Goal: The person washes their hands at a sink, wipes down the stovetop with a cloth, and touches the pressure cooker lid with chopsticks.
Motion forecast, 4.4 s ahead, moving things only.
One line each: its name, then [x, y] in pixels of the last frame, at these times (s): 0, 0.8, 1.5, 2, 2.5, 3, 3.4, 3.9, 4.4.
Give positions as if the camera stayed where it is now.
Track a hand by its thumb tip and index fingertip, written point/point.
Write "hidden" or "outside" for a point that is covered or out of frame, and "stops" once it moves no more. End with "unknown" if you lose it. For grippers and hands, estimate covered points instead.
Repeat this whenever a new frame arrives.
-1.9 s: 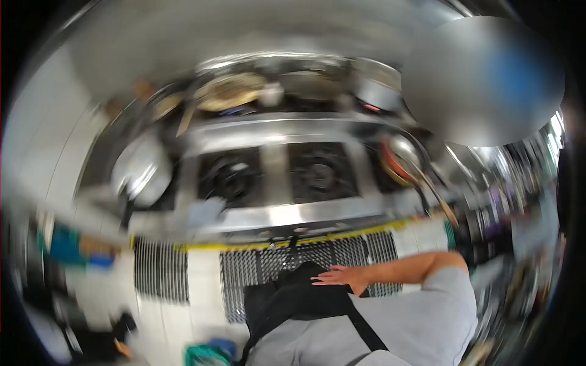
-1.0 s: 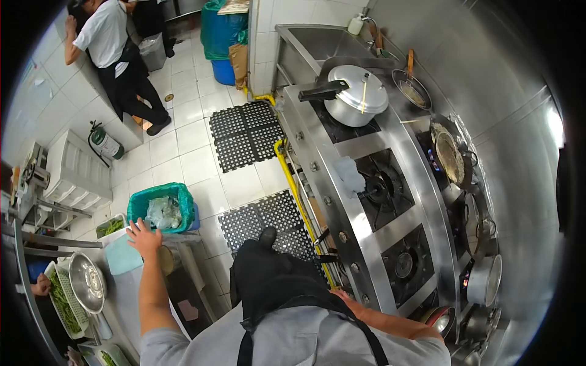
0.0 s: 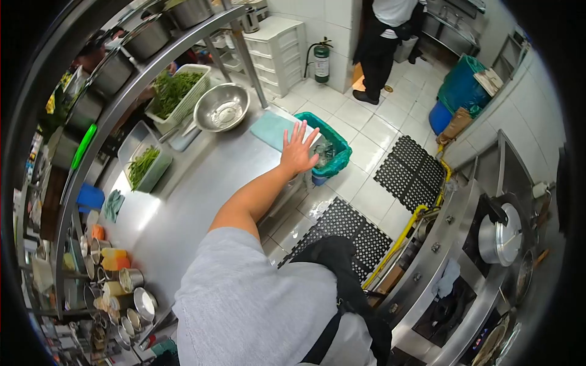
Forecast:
grey-blue cleaning cloth: [447, 278] [447, 278] [447, 278] [447, 278] [450, 273] [445, 274] [411, 325] [409, 346] [423, 353]
left hand: [316, 158]/[317, 130] [304, 163]/[303, 142] unknown
right hand: [360, 329]/[370, 315] [325, 339]/[339, 331] [304, 339]/[332, 330] [346, 345]/[365, 323] [447, 278]/[454, 277] [443, 276]/[452, 273] [411, 322]/[419, 325] [414, 341]/[419, 348] [427, 348]/[428, 354]

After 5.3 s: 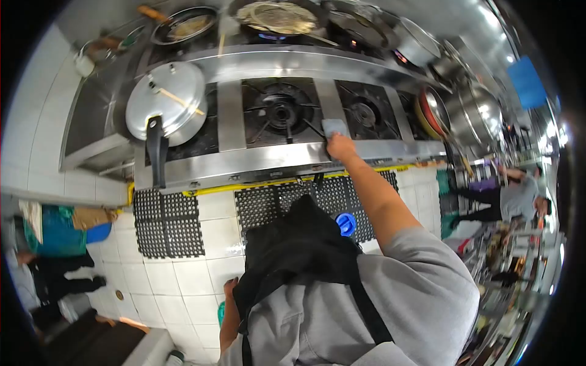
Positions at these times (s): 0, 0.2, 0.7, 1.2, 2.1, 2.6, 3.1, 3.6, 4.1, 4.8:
grey-blue cleaning cloth: [335, 130] [334, 133] [332, 145] [245, 162] [184, 173] [241, 153] [231, 86] [319, 81] [351, 154] [335, 135]
left hand: [238, 276]/[236, 279] [234, 274]/[231, 275] [249, 267]/[246, 268] [262, 298]/[260, 300] [260, 304]/[260, 303] [239, 261]/[241, 262] [261, 287]/[256, 282] [237, 231]/[236, 232] [240, 265]/[241, 269] [258, 352]/[254, 356]
right hand: [330, 140]/[334, 138] [330, 145]/[334, 140] [325, 155]/[335, 132] [251, 184]/[236, 159] [193, 194]/[172, 180] [234, 171]/[229, 146] [226, 87]/[224, 75] [320, 84]/[314, 80] [348, 148]/[343, 141] [320, 141]/[326, 121]

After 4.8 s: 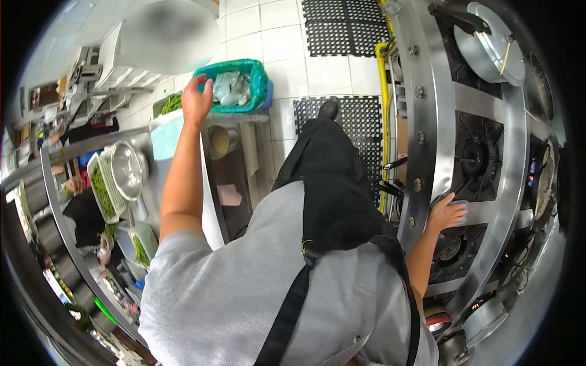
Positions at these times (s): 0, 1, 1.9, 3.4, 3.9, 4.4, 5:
left hand: [212, 80]/[206, 76] [219, 144]/[209, 135] [218, 149]/[208, 141] [218, 151]/[207, 141] [218, 150]/[208, 140] [216, 144]/[209, 135] [215, 142]/[209, 134]
right hand: [452, 194]/[466, 205] [452, 205]/[467, 217] [451, 206]/[466, 217] unknown

